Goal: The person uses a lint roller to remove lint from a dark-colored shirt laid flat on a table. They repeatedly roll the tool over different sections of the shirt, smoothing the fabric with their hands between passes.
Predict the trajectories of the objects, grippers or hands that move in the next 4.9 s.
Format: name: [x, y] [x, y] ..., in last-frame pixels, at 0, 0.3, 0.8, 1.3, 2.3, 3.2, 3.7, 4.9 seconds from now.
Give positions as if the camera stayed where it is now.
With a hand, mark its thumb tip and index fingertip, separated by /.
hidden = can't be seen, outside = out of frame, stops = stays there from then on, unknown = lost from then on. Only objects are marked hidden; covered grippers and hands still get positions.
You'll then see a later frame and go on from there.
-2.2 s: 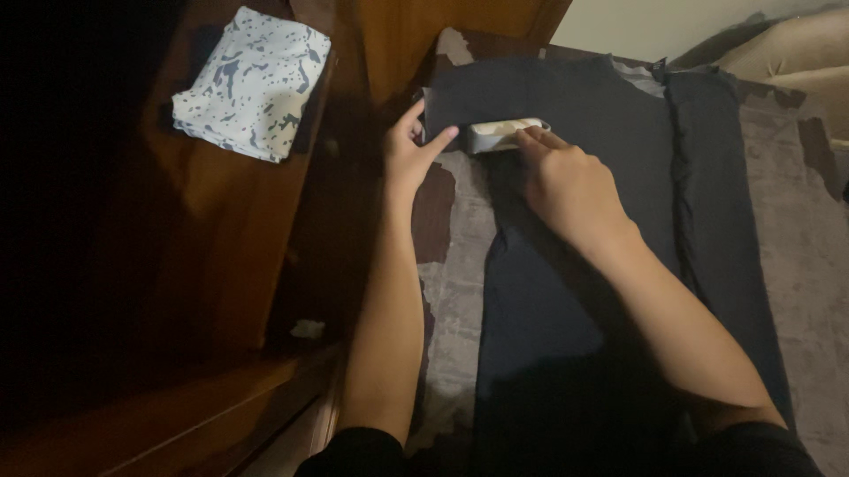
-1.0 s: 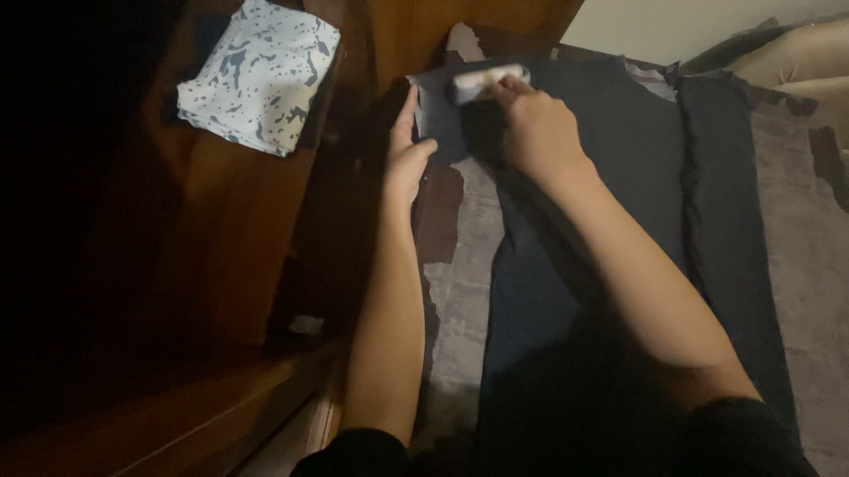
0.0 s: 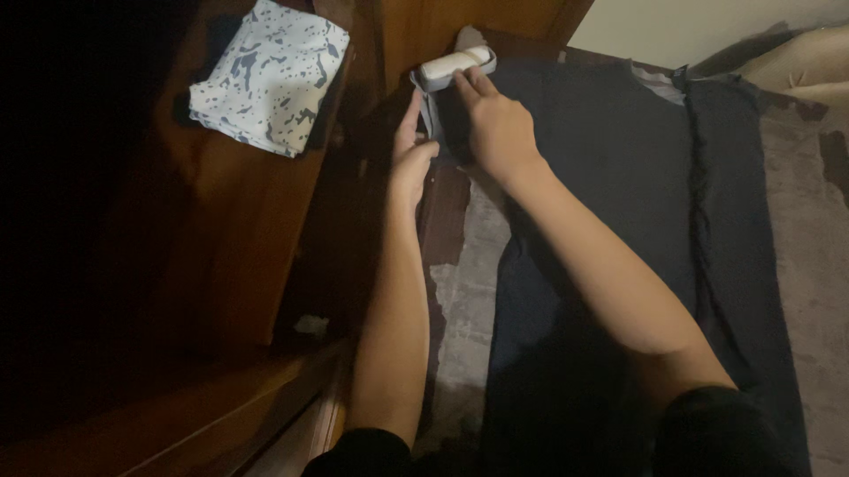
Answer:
white lint roller with grey handle: [454, 69] [495, 146] [491, 115] [514, 86] [520, 87] [498, 141] [494, 89] [609, 180]
dark navy T-shirt: [630, 262] [630, 262] [630, 262] [630, 262] [630, 262] [630, 262] [630, 262] [598, 252]
left hand: [436, 151]/[419, 90] [438, 145]/[418, 94] [439, 143]/[416, 90] [434, 146]/[414, 89] [439, 148]/[419, 90] [440, 147]/[422, 89] [438, 146]/[421, 87] [748, 117]/[771, 83]
right hand: [488, 120]/[461, 69] [529, 193]/[500, 146] [523, 164]/[496, 116] [527, 143]/[517, 92] [524, 154]/[519, 96] [518, 209]/[502, 147] [515, 155]/[494, 97] [758, 215]/[778, 215]

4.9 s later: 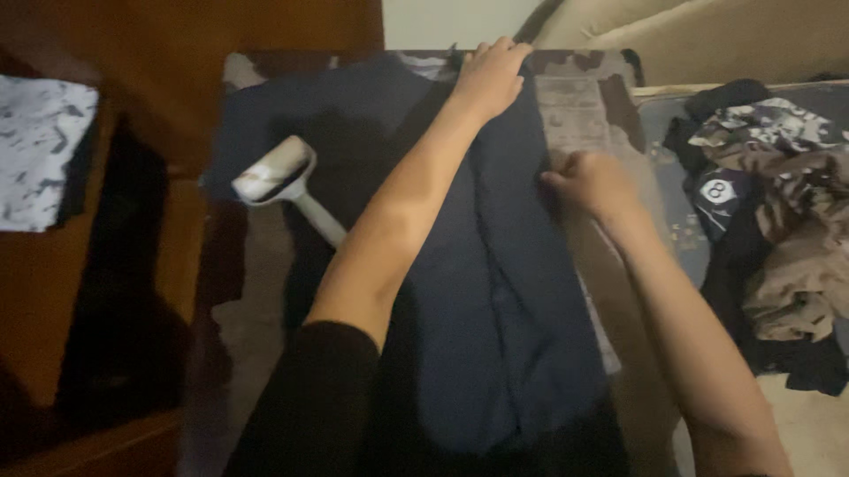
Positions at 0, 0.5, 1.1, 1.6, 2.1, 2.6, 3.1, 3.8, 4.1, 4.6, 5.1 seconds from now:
white lint roller with grey handle: [276, 174] [276, 174] [276, 174] [276, 174] [276, 174] [276, 174] [276, 174] [308, 144] [295, 180] [285, 88] [283, 145]
dark navy T-shirt: [424, 238] [425, 257] [446, 241] [467, 223] [471, 244] [476, 237] [479, 251] stops
left hand: [519, 82]/[528, 45] [518, 83]/[523, 62] [527, 212]/[535, 172] [383, 470]/[383, 442] outside/[376, 466] outside/[386, 458] [283, 180]/[279, 162] [302, 179]/[270, 130] [288, 180]/[269, 128] [288, 178]/[255, 130] [287, 168]/[259, 131]
right hand: [549, 174]/[571, 168] [563, 185]/[571, 175] [607, 308]/[621, 289] [617, 416]/[642, 409] [684, 416]/[688, 395] [677, 431]/[702, 384] [388, 267]/[398, 205] [358, 206]/[336, 147] [374, 235]/[338, 173] [343, 134]/[310, 88] [360, 201]/[335, 137]

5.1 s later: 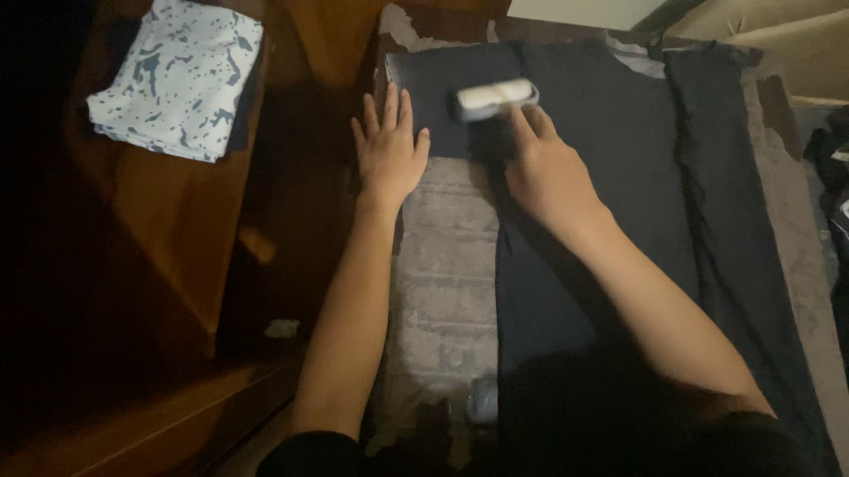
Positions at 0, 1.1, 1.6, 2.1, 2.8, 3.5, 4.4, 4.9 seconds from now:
white lint roller with grey handle: [496, 101] [469, 61] [455, 71] [476, 132] [472, 134] [516, 146] [554, 179] [583, 299]
left hand: [425, 131]/[401, 92] [420, 128]/[401, 91] [420, 128]/[400, 91] [418, 128]/[400, 92] [416, 126]/[399, 89] [455, 155]/[445, 104] [501, 168]/[510, 130] [490, 150]/[503, 121]
right hand: [521, 168]/[512, 101] [477, 91]/[469, 70] [475, 101]/[464, 78] [500, 169]/[484, 139] [496, 167]/[483, 138] [541, 179]/[532, 151] [567, 222]/[562, 187] [591, 355]/[590, 295]

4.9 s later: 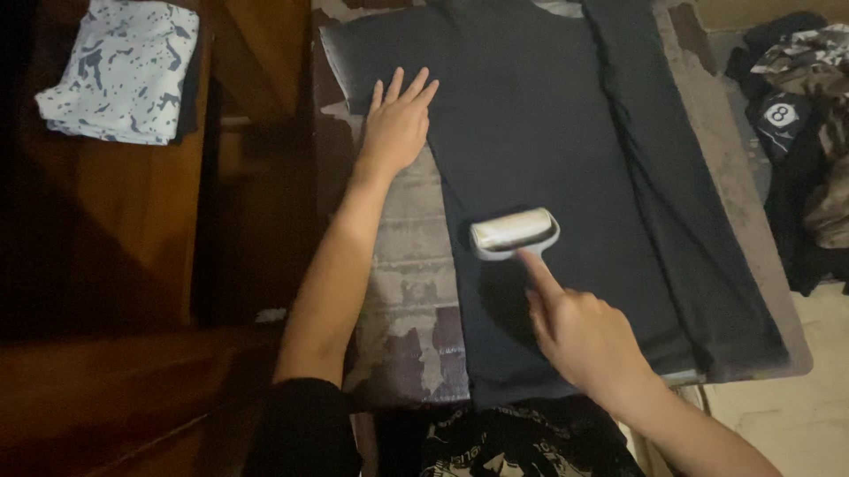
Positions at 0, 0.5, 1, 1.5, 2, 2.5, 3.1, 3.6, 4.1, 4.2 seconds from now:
white lint roller with grey handle: [515, 235] [495, 142] [550, 306] [503, 159] [495, 188] [483, 117] [482, 139] [485, 159] [495, 227] [490, 199]
left hand: [426, 109]/[435, 79] [454, 195]/[443, 145] [432, 226]/[426, 178] [434, 224]/[431, 183] [436, 198]/[427, 182] [435, 200]/[433, 162] [435, 199]/[430, 161] [435, 194]/[420, 144] [435, 188]/[438, 154] [435, 188]/[436, 151]
right hand: [531, 289]/[526, 233] [499, 194]/[501, 153] [583, 379]/[566, 309] [512, 199]/[503, 166] [516, 263]/[503, 197] [492, 183]/[485, 128] [492, 193]/[480, 146] [495, 211]/[484, 162] [519, 286]/[500, 231] [509, 254]/[492, 203]

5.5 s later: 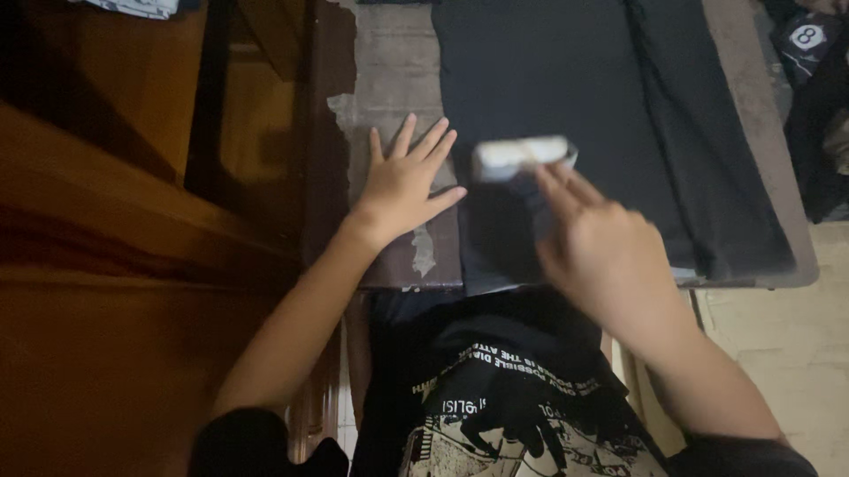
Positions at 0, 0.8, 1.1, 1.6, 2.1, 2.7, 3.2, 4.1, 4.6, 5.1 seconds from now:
white lint roller with grey handle: [524, 158] [515, 147] [526, 223] [522, 222] [575, 170] [643, 215] [669, 291] [520, 67] [488, 0] [518, 70]
left hand: [460, 192]/[448, 132] [468, 223]/[455, 162] [460, 210]/[455, 162] [458, 205]/[457, 161] [466, 239]/[454, 168] [536, 310]/[543, 236] [515, 305]/[532, 259] [500, 221]/[489, 153] [491, 220]/[487, 159] outside
right hand: [550, 239]/[539, 169] [535, 239]/[524, 171] [553, 315]/[533, 230] [543, 320]/[529, 238] [593, 265]/[593, 187] [684, 316]/[678, 241] [728, 397]/[707, 313] [549, 146]/[537, 78] [505, 90]/[495, 17] [522, 111]/[518, 75]

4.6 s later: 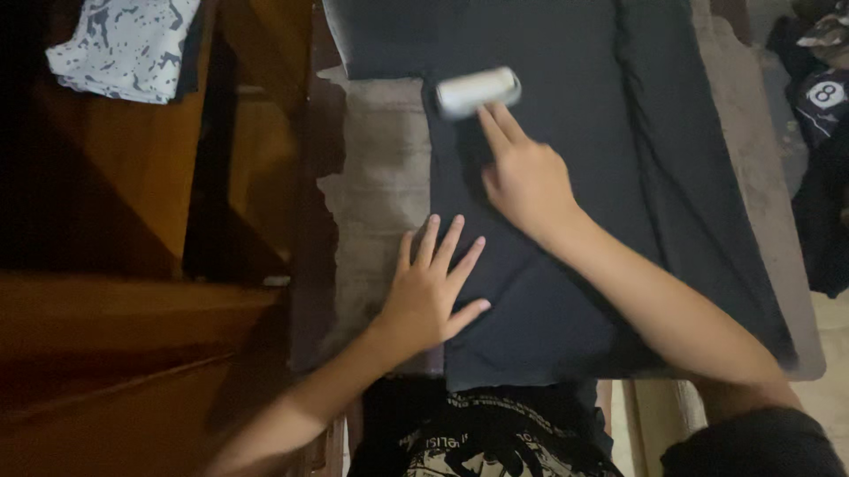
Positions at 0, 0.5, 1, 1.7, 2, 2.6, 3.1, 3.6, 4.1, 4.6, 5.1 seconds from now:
white lint roller with grey handle: [479, 93] [508, 163] [491, 169] stops
left hand: [483, 304]/[479, 243] [364, 49]/[331, 37] [368, 62]/[336, 52] [381, 30]/[361, 3] [454, 0]/outside [460, 32]/outside [448, 41]/outside [465, 17]/outside [469, 49]/outside [459, 52]/[440, 6] [465, 65]/[442, 5]
right hand: [497, 175]/[486, 110] [512, 205]/[509, 168] outside outside outside [499, 8]/outside [494, 45]/outside [496, 13]/outside [491, 44]/outside [485, 49]/outside [484, 57]/[509, 6]

